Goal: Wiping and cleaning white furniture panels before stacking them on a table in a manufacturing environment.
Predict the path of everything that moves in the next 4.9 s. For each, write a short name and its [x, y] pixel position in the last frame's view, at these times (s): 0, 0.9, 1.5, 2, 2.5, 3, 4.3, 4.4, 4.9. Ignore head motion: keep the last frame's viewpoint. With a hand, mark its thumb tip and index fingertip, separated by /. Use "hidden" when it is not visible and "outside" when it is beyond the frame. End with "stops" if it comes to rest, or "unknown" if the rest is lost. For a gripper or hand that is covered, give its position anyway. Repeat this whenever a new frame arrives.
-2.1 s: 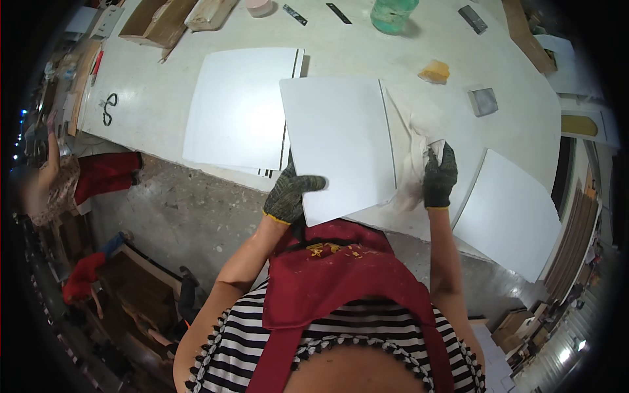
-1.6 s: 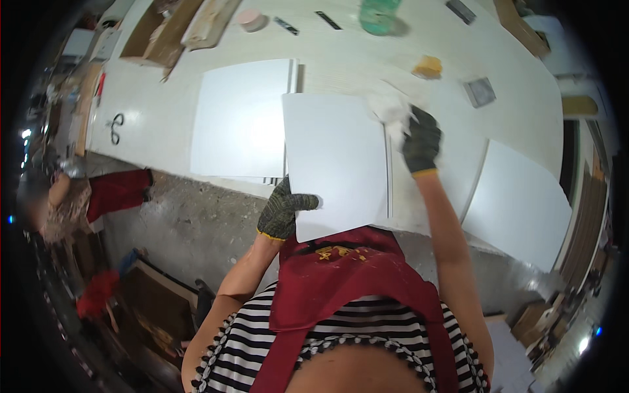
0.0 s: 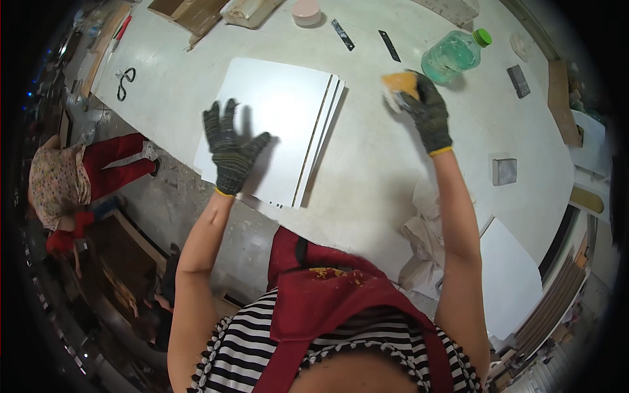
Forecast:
white cloth rag: [425, 241] [425, 241] [425, 241] [425, 241] [425, 241] [425, 241] [425, 241] [425, 241] [458, 255]
yellow sponge pad: [399, 87] [365, 85] [355, 92] [332, 70] [342, 74] [361, 76] [472, 116] [473, 118] [478, 126]
left hand: [278, 140]/[248, 104] [316, 166]/[310, 118] stops
right hand: [401, 93]/[408, 77] [359, 91]/[367, 80] [352, 95]/[357, 85] [333, 74]/[332, 61] [341, 78]/[343, 69] [362, 85]/[364, 72] [465, 116]/[486, 113] [451, 130]/[480, 124] [461, 262]/[481, 257]

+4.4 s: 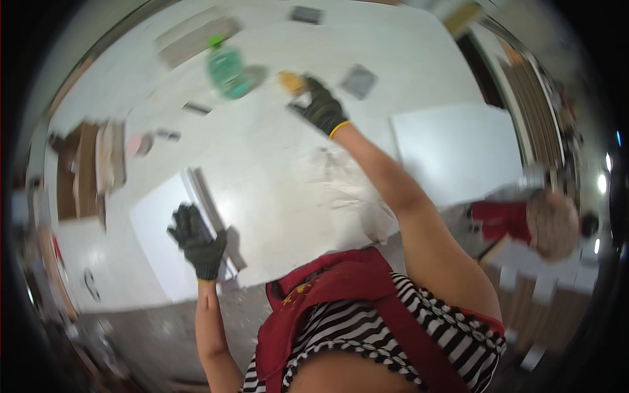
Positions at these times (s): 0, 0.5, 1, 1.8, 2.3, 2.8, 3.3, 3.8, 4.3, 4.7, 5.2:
white cloth rag: [349, 192] [392, 176] [399, 177] [467, 164] [410, 177] [397, 184] [397, 184] [397, 184] [397, 184] [397, 184] [422, 184]
yellow sponge pad: [291, 83] [300, 82] [300, 82] [300, 82] [300, 82] [302, 113] [307, 151] [303, 145] [306, 127] [345, 88] [345, 88]
white grooved panel: [444, 155] [444, 155] [444, 155] [436, 162] [359, 185] [351, 189] [356, 195] [354, 193] [353, 189] [355, 184] [344, 185]
left hand: [220, 233]/[192, 206] [201, 229]/[180, 214] [309, 209]/[300, 186] [409, 170]/[402, 167] [341, 193]/[335, 183] [341, 197]/[333, 187] [343, 197]/[335, 188] [342, 197]/[334, 189] [341, 198]/[333, 186] [339, 198]/[332, 188] [311, 203]/[305, 190]
right hand: [288, 107]/[307, 78] [405, 178]/[415, 157] [389, 197]/[390, 183] [471, 174]/[481, 161] [400, 150]/[400, 122] [311, 119]/[305, 111] [316, 153]/[307, 144] [310, 149]/[303, 142] [312, 133]/[310, 122] [379, 135]/[379, 104] [427, 170]/[425, 161]

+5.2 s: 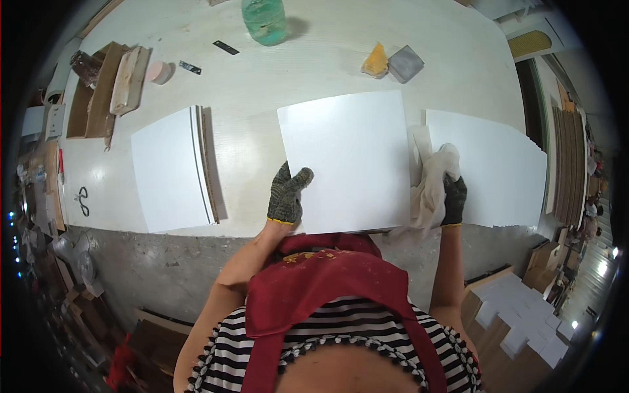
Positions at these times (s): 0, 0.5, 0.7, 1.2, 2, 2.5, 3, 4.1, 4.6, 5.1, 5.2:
white cloth rag: [432, 187] [396, 192] [396, 192] [396, 192] [396, 192] [396, 192] [396, 192] [396, 192] [392, 174] [218, 190] [276, 164]
yellow sponge pad: [375, 61] [372, 57] [378, 61] [260, 104] [284, 115] [299, 90] [379, 88] [355, 43] stops
white grooved panel: [347, 162] [316, 170] [311, 171] [311, 170] [314, 171] [319, 171] [311, 166] [313, 171] [243, 178] [263, 161] [250, 174]
left hand: [309, 172]/[307, 157] [275, 193]/[270, 175] [272, 196]/[267, 178] [281, 190]/[276, 175] [284, 193]/[279, 178] [283, 189]/[280, 177] [275, 193]/[271, 178] [296, 171]/[290, 147] [213, 200]/[212, 181] [223, 197]/[227, 188] [223, 191]/[226, 182]
right hand: [443, 174]/[443, 165] [362, 64]/[381, 43] [369, 59]/[383, 42] [276, 113]/[267, 73] [291, 121]/[283, 111] [296, 100]/[288, 77] [380, 93]/[380, 84] [330, 160]/[317, 127] [395, 180]/[404, 158] [243, 194]/[232, 172] [291, 170]/[289, 150]

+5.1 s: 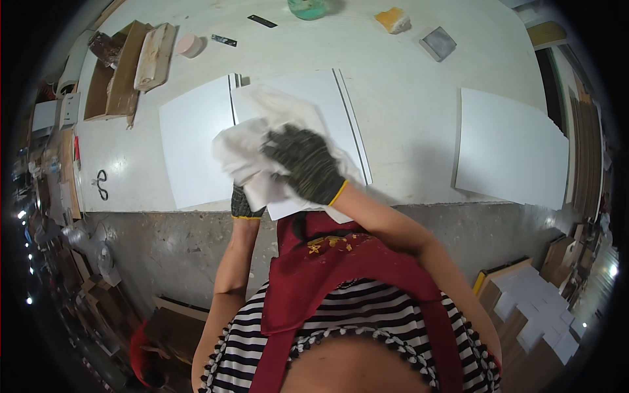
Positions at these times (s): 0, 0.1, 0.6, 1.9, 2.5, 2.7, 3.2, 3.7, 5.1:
white cloth rag: [265, 152] [329, 126] [429, 149] [400, 138] stops
yellow sponge pad: [392, 21] [392, 21] [392, 21] [280, 33] [243, 57] [250, 52] [260, 38] [248, 44] [266, 101]
white grooved panel: [310, 128] [296, 140] [294, 135] [239, 132] [241, 131] [241, 130] [244, 125] stops
left hand: [266, 164]/[270, 155] [266, 158]/[269, 149] [237, 169]/[233, 161] [193, 139]/[181, 138] [194, 142]/[180, 137] [194, 142]/[181, 137] [221, 120]/[201, 106] unknown
right hand: [288, 161]/[278, 137] [338, 138]/[337, 116] [443, 122]/[453, 104] [286, 38]/[285, 29] [250, 60]/[247, 50] [257, 55]/[254, 46] [269, 33]/[262, 30] [261, 43]/[249, 43] [293, 101]/[284, 88]

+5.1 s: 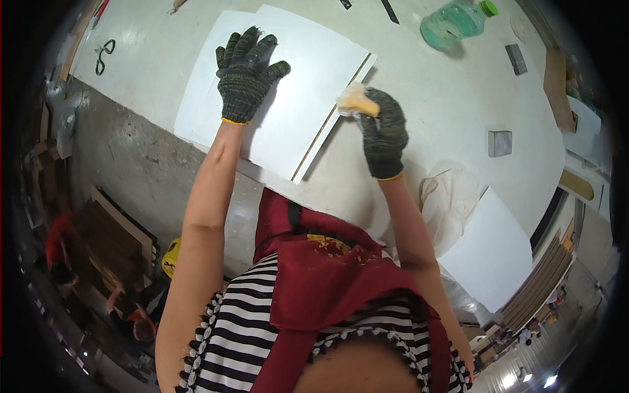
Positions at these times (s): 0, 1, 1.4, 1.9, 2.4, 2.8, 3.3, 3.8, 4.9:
yellow sponge pad: [357, 102] [343, 124] [332, 169] [301, 197] [297, 197] [471, 107] [484, 98] stops
white grooved panel: [295, 90] [295, 90] [295, 90] [295, 90] [295, 90] [295, 90] [286, 87] [262, 83] [263, 78]
left hand: [288, 67]/[274, 40] [288, 67]/[273, 40] [286, 65]/[275, 40] [286, 64]/[272, 40] [289, 60]/[276, 36] [289, 63]/[272, 35] [280, 64]/[258, 37] [249, 53]/[221, 28] [236, 52]/[221, 34]
right hand: [368, 111]/[371, 95] [354, 132]/[352, 116] [338, 178]/[331, 164] [309, 203]/[303, 191] [307, 200]/[300, 187] [471, 113]/[482, 101] [334, 107]/[341, 96] [297, 98]/[324, 78] [337, 123]/[353, 107]

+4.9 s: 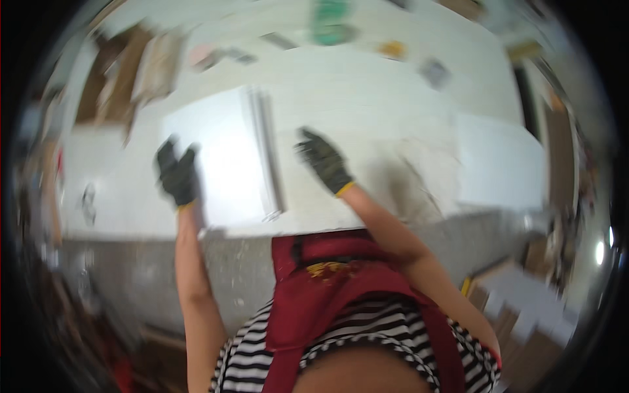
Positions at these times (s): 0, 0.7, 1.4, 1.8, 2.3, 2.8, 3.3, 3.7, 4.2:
white cloth rag: [418, 182] [448, 180] [483, 200] [498, 205] [494, 226] [452, 178] [484, 175] [445, 178] [477, 194]
white grooved panel: [493, 162] [493, 162] [493, 162] [492, 157] [477, 146] [418, 158] [417, 147] [412, 143] [387, 145]
left hand: [191, 150]/[171, 143] [245, 141]/[226, 125] [429, 145]/[426, 132] [444, 173]/[447, 160] [439, 133]/[445, 139] [379, 142]/[381, 140] [394, 141]/[389, 139] [377, 141]/[372, 138] [324, 144]/[315, 135]
right hand: [299, 152]/[302, 132] [407, 188]/[409, 171] [467, 210]/[468, 201] [496, 209]/[504, 206] [491, 226]/[490, 211] [395, 140]/[405, 120] [471, 137]/[473, 127] [400, 191]/[408, 170] [467, 205]/[470, 195]

